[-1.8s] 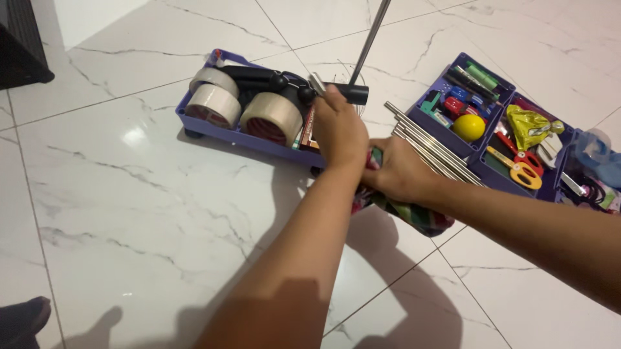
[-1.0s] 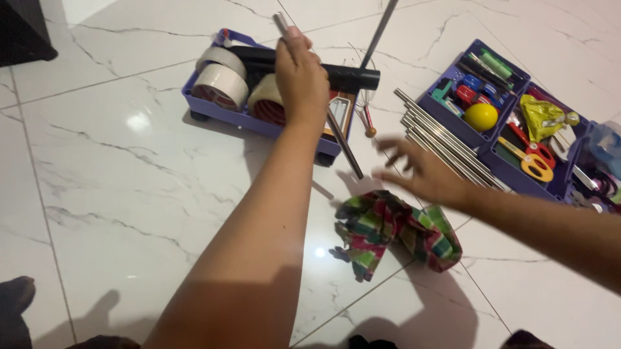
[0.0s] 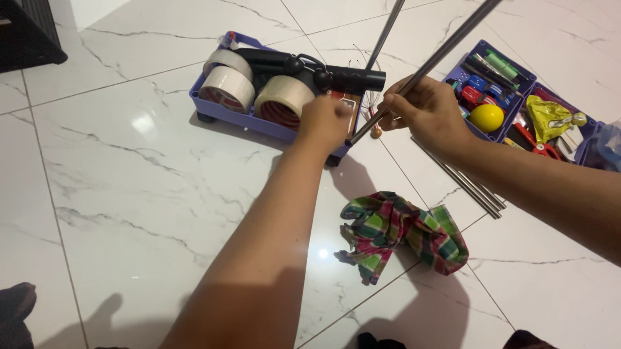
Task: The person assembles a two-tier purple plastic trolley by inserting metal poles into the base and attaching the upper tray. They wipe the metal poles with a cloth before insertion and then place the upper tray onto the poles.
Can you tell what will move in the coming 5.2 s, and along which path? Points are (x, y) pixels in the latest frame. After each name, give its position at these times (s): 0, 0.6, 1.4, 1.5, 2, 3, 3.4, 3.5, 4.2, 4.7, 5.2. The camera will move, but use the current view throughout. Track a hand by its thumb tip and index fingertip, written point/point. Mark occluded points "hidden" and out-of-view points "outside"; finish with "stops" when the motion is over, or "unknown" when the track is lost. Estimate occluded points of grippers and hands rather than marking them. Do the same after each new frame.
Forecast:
purple wheeled base tray with tape rolls: (277, 99) (278, 94) (274, 95) (274, 89) (276, 97) (321, 129) (309, 124) (303, 124) (279, 94) (288, 100) (288, 100)
metal pole: (425, 70) (407, 68) (385, 75) (390, 68) (392, 71) (292, 1) stops
metal pole: hidden hidden hidden hidden hidden hidden hidden hidden hidden (462, 181) (426, 173)
left hand: (348, 113)/(352, 111) (335, 145)/(343, 135) (332, 141)/(345, 133) (328, 129)/(343, 126) (215, 84)/(201, 74) (285, 111)/(286, 120) (231, 123)/(225, 120) (227, 128)/(223, 121) (283, 153)/(280, 162) (291, 171)/(291, 183) (381, 168)/(364, 179)
right hand: (388, 98)/(385, 98) (371, 109)/(371, 107) (356, 122)/(355, 117) (356, 127)/(353, 123) (354, 133)/(352, 133) (383, 127)/(387, 124) (346, 143)/(338, 145) (346, 138)/(336, 141) (444, 156)/(442, 143) (446, 173)/(452, 163) (417, 170)/(419, 162)

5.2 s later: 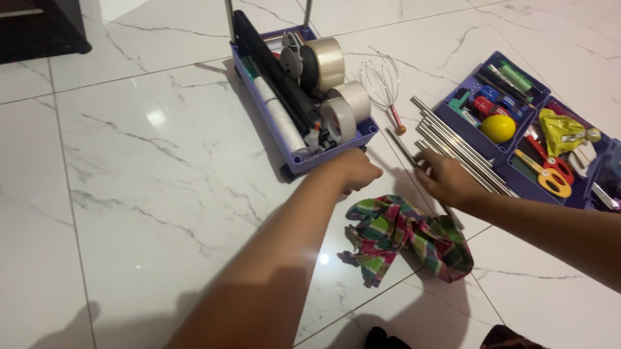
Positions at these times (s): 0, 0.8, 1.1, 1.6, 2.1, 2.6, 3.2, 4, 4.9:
metal pole: (424, 177) (373, 121) (364, 116) (362, 89) (368, 83) (374, 95) (378, 85) (415, 133) (401, 117)
colorful plaid cloth: (407, 237) (396, 222) (428, 198) (418, 153) (421, 185) (417, 206) (468, 130) (432, 173) (393, 232)
left hand: (381, 170)/(364, 180) (347, 81)/(343, 77) (336, 76)/(334, 72) (357, 74)/(353, 75) (371, 66)/(371, 69) (360, 60)/(367, 65) (375, 100)/(383, 106) (392, 131)/(378, 139) (386, 125)/(381, 123)
right hand: (416, 174)/(418, 166) (406, 233)/(401, 200) (440, 175)/(447, 159) (438, 135)/(434, 127) (396, 127)/(409, 126) (411, 156)/(413, 160) (487, 87)/(502, 77) (426, 150)/(437, 140) (399, 136)/(382, 148)

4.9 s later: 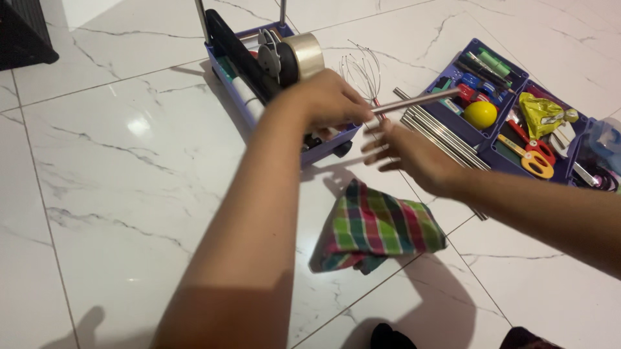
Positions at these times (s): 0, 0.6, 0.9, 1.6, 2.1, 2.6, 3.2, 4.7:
metal pole: (383, 109) (436, 67) (436, 62) (401, 48) (402, 52) stops
metal pole: hidden (447, 175) (447, 175) (447, 175) (447, 175) (446, 178) (435, 168) (350, 129)
colorful plaid cloth: (380, 227) (380, 227) (380, 227) (380, 227) (380, 227) (380, 227) (380, 227) (376, 144)
left hand: (369, 118)/(364, 116) (331, 116)/(327, 123) (325, 112)/(321, 122) (324, 114)/(320, 122) (320, 121)/(318, 127) (319, 122)/(314, 130) (330, 119)/(324, 114) (316, 72)/(332, 71)
right hand: (384, 128)/(368, 141) (424, 61)/(412, 86) (417, 66)/(412, 82) (381, 74)/(386, 77) (371, 96)/(374, 102) (437, 166)/(437, 163) (433, 176)/(437, 169) (372, 112)/(365, 127)

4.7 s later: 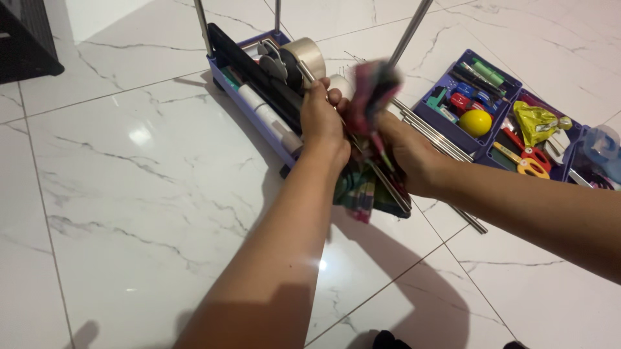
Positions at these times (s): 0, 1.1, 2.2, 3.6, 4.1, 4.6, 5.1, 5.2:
metal pole: (347, 131) (317, 107) hidden (377, 185) (353, 167) (352, 114) (378, 76) (371, 81)
colorful plaid cloth: (373, 145) (421, 207) (399, 185) (410, 200) (423, 201) (397, 204) stops
left hand: (314, 76)/(330, 76) (303, 62)/(313, 63) (394, 173)/(390, 180) (360, 184)/(360, 193) (334, 172)/(337, 181) (337, 131)/(334, 136) (308, 147)/(308, 131) (296, 154)/(299, 140)
right hand: (369, 114)/(363, 130) (426, 212)/(412, 182) (399, 189)/(403, 142) (397, 209)/(394, 186) (403, 213)/(399, 161) (374, 158)/(375, 137) (359, 89)/(354, 97) (356, 91)/(353, 97)

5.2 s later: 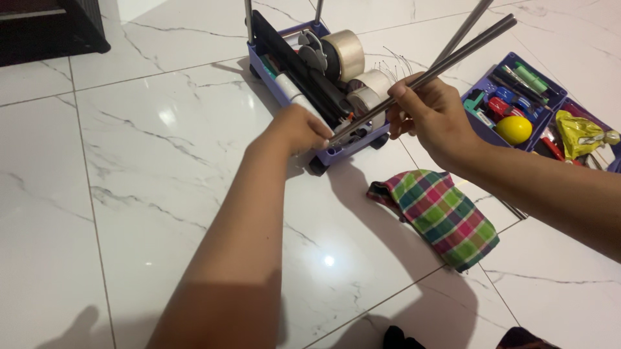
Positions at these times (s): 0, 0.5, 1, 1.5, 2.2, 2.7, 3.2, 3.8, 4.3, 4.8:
purple wheeled base tray with tape rolls: (317, 90) (315, 90) (312, 88) (313, 86) (316, 83) (300, 83) (311, 80) (315, 78) (308, 76) (311, 84)
metal pole: (421, 80) (407, 86) (359, 71) (358, 78) (366, 74) (376, 78) (379, 99) (382, 88) (395, 87) (406, 87)
left hand: (325, 148)/(329, 134) (323, 153)/(325, 141) (321, 153)/(326, 141) (323, 157)/(325, 143) (337, 155)/(332, 142) (342, 146)/(332, 130) (338, 135)/(334, 122) outside outside (237, 8)/(234, 17)
right hand: (397, 88)/(391, 95) (380, 100)/(377, 105) (345, 107)/(348, 110) (335, 124)/(336, 126) (345, 125)/(345, 123) (352, 123)/(350, 124) (353, 134)/(353, 135) (369, 112)/(371, 122) (379, 111)/(381, 121) (386, 111)/(388, 124)

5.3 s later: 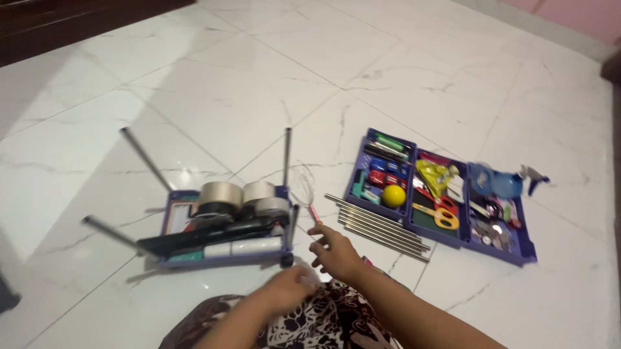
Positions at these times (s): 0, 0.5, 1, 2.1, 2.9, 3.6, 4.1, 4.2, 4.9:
colorful plaid cloth: (367, 292) (367, 292) (367, 292) (367, 292) (379, 299) (354, 289) (458, 242) (434, 235) (384, 121)
purple tray with toy cars and yellow ball: (382, 174) (382, 174) (384, 172) (397, 187) (371, 202) (307, 194) (260, 231) (277, 238) (288, 245)
left hand: (309, 287)/(304, 272) (354, 245)/(348, 231) (352, 218)/(348, 209) (373, 207)/(354, 201) (330, 245)/(335, 221) (251, 249)/(272, 228) outside/(150, 212) outside/(153, 216) outside/(115, 260)
right hand: (315, 246)/(313, 234) (398, 228)/(391, 230) (388, 213)/(380, 216) (434, 254)/(426, 252) (399, 293)/(396, 277) (382, 308)/(376, 288) (466, 297)/(448, 271) (453, 298)/(421, 280) (382, 178)/(362, 189)

